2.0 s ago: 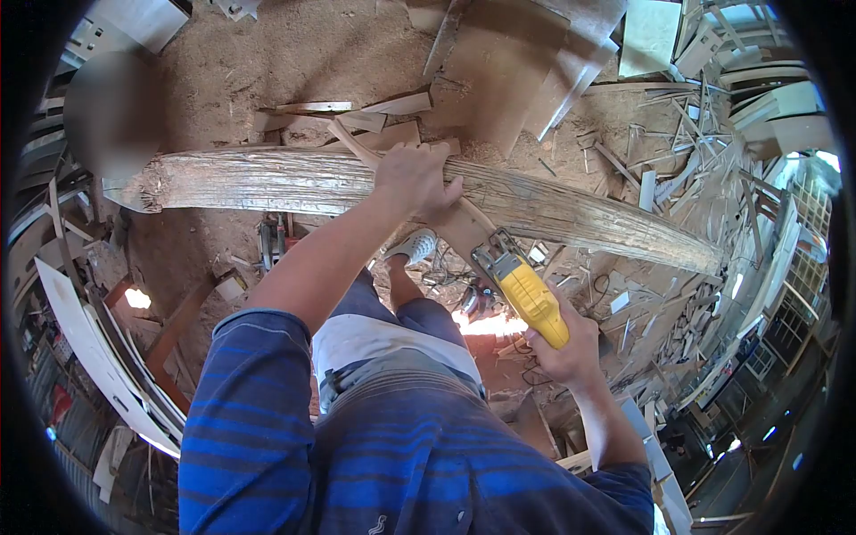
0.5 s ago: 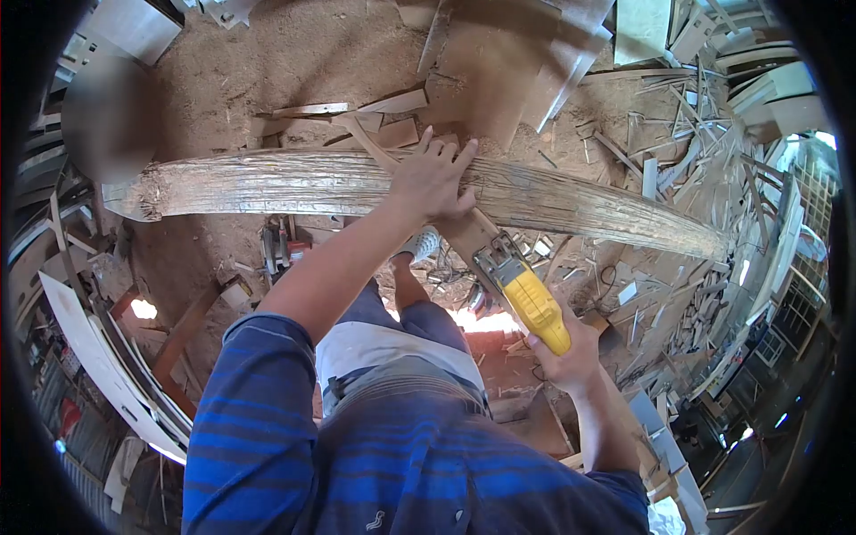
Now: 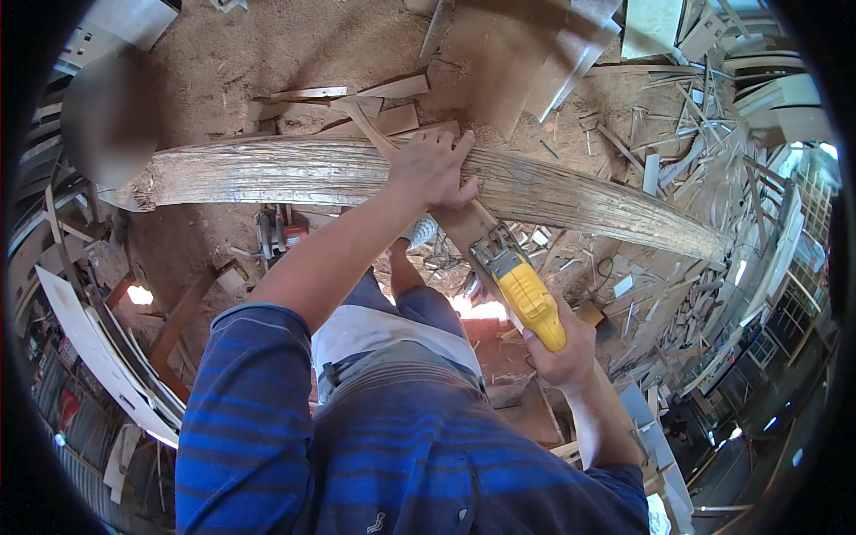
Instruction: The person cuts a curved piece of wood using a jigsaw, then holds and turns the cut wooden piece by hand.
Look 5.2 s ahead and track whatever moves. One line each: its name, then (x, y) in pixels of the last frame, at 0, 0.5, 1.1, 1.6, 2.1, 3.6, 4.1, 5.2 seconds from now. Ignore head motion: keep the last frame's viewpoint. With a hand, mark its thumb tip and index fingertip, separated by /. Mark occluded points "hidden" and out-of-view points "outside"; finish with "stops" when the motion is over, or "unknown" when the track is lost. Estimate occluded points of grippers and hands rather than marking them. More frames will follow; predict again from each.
left hand: (472, 181)/(464, 133) (472, 175)/(466, 129) (470, 172)/(466, 130) (466, 167)/(475, 127) (482, 176)/(502, 134) (480, 170)/(494, 135) (482, 156)/(493, 123) (493, 140)/(469, 133)
right hand: (528, 332)/(550, 281) (525, 325)/(549, 273) (527, 319)/(546, 264) (525, 313)/(544, 258) (519, 331)/(546, 281) (516, 317)/(541, 267) (518, 313)/(542, 266) (518, 338)/(547, 294)

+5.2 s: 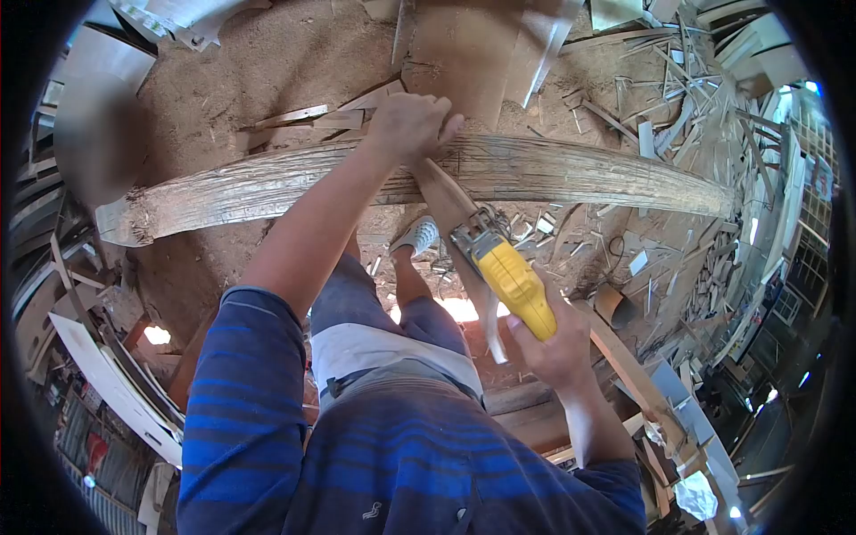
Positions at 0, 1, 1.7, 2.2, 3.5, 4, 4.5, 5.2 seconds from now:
yellow jigsaw: (507, 272) (492, 267) (490, 269) (485, 276) (447, 318) (444, 308) (439, 308) (427, 319)
curved wooden piece: (449, 210) (442, 200) (438, 200) (448, 198) (427, 230) (426, 222) (423, 222) (415, 230)
left hand: (457, 119)/(433, 117) (446, 104)/(438, 102) (406, 148)/(393, 133) (461, 274)/(463, 269) (439, 326)/(439, 319) (437, 322)/(437, 317) (435, 325)/(433, 322) (428, 333)/(427, 325)
right hand: (512, 316)/(537, 264) (495, 308)/(526, 260) (490, 307)/(520, 258) (485, 311)/(517, 264) (449, 338)/(473, 312) (449, 329)/(468, 302) (443, 327)/(463, 303) (433, 336)/(453, 310)

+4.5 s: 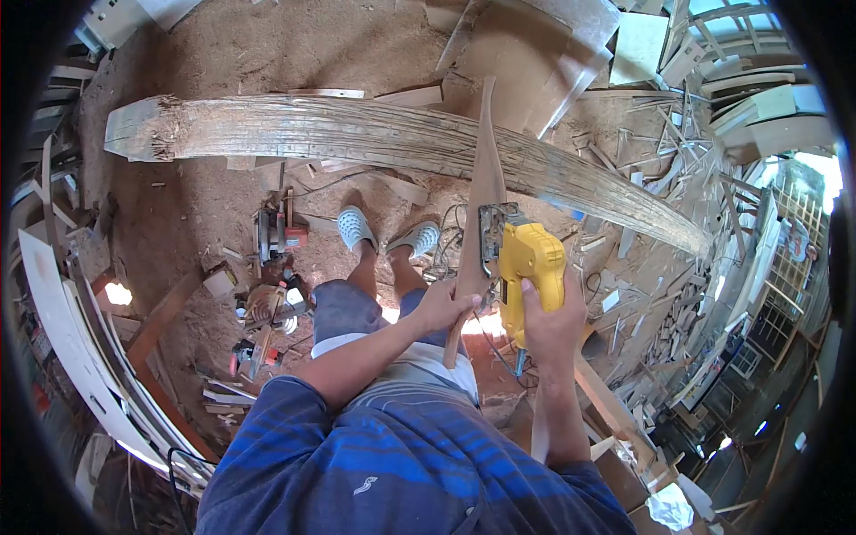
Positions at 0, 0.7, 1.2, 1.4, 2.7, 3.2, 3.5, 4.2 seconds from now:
yellow jigsaw: (524, 263) (511, 274) (502, 278) (499, 281) (501, 278) (496, 287) (501, 291) (571, 362)
curved wooden piece: (483, 203) (473, 209) (469, 211) (468, 213) (466, 209) (464, 215) (471, 216) (392, 162)
left hand: (481, 300)/(471, 301) (469, 309)/(462, 305) (463, 301)/(453, 282) (462, 303)/(453, 280) (461, 301)/(459, 282) (461, 310)/(459, 288) (461, 308)/(457, 290) (412, 269)/(412, 234)
right hand: (528, 281)/(546, 261) (516, 289)/(536, 266) (506, 297)/(526, 271) (505, 299)/(524, 272) (504, 298)/(525, 272) (501, 311)/(516, 290) (503, 315)/(526, 289) (572, 395)/(598, 375)

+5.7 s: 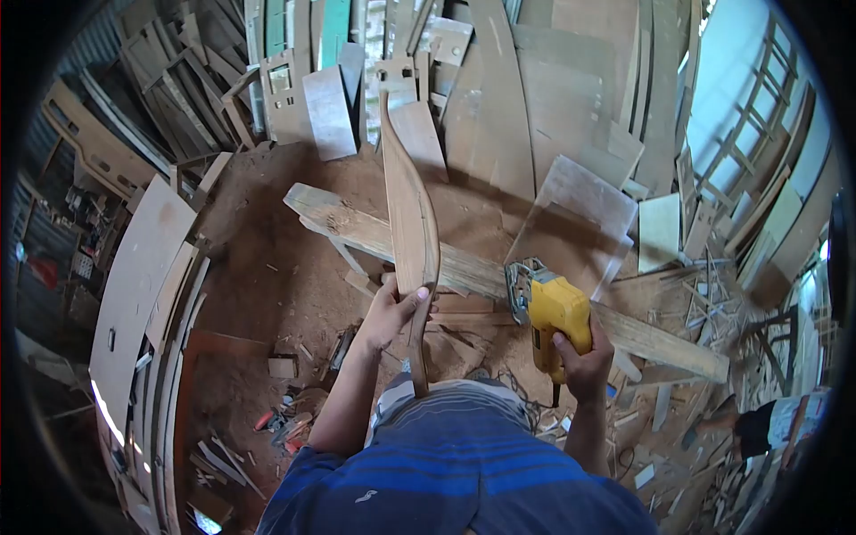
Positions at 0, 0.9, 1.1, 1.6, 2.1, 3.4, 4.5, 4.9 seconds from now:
yellow jigsaw: (552, 312) (471, 303) (463, 300) (463, 303) (457, 300) (454, 306) (448, 299) (441, 301)
curved wooden piece: (411, 230) (440, 295) (439, 293) (441, 295) (441, 293) (444, 299) (443, 302) (437, 305)
left hand: (424, 288)/(424, 278) (442, 339)/(443, 341) (444, 338)/(445, 341) (444, 338)/(447, 341) (445, 337)/(449, 342) (445, 348)/(447, 352) (442, 352)/(445, 355) (436, 354)/(439, 355)
right hand: (559, 337)/(578, 304) (475, 315)/(484, 292) (468, 307)/(477, 285) (466, 309)/(477, 288) (459, 305)/(470, 285) (454, 304)/(466, 290) (449, 298)/(461, 282) (443, 299)/(454, 282)

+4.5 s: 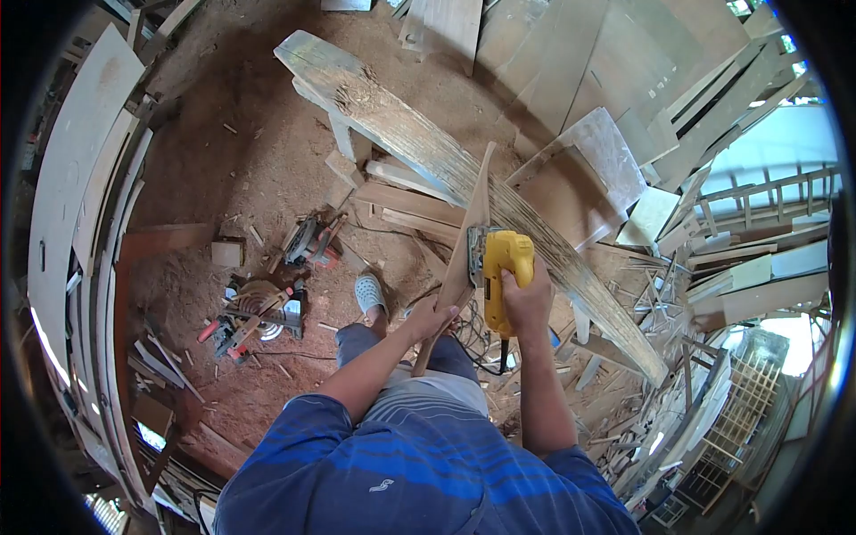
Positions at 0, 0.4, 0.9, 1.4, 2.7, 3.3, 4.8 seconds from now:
yellow jigsaw: (503, 270) (496, 272) (494, 273) (494, 269) (490, 262) (489, 262) (480, 251)
curved wooden piece: (467, 245) (460, 247) (458, 250) (458, 249) (453, 253) (450, 258) (443, 259)
left hand: (456, 308)/(454, 308) (448, 310)/(448, 308) (445, 313)/(444, 310) (446, 313)/(445, 310) (442, 315)/(442, 314) (439, 319)/(439, 317) (434, 319)/(433, 317)
right hand: (507, 271)/(524, 254) (500, 272)/(518, 253) (500, 272)/(516, 254) (499, 268)/(515, 250) (497, 259)/(516, 239) (495, 260)/(514, 239) (486, 247)/(508, 222)

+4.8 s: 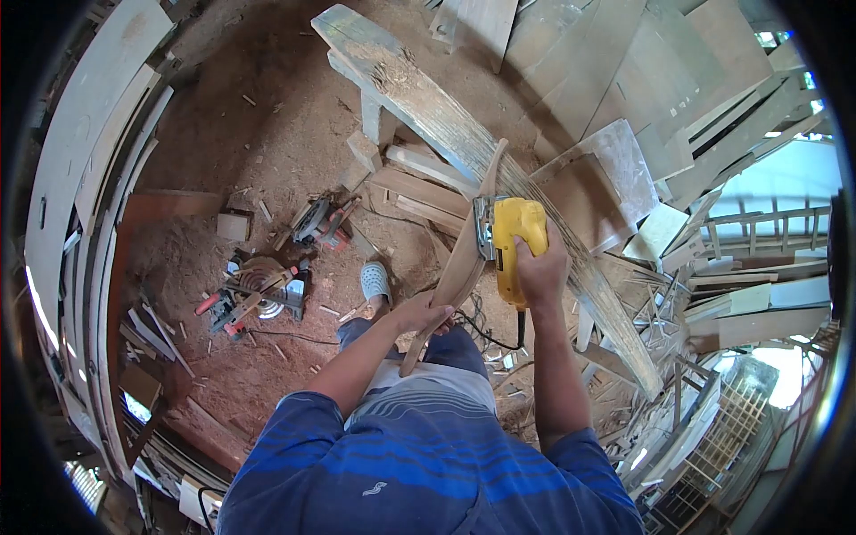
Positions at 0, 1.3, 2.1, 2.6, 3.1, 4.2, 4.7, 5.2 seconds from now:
left hand: (452, 309)/(450, 306) (475, 291)/(454, 288) (470, 293)/(451, 290) (468, 292)/(450, 289) (466, 295)/(453, 294) stops
right hand: (519, 238)/(542, 216) (519, 236)/(539, 214) (516, 232)/(538, 208) (516, 228)/(538, 204) (513, 223)/(533, 196) unknown

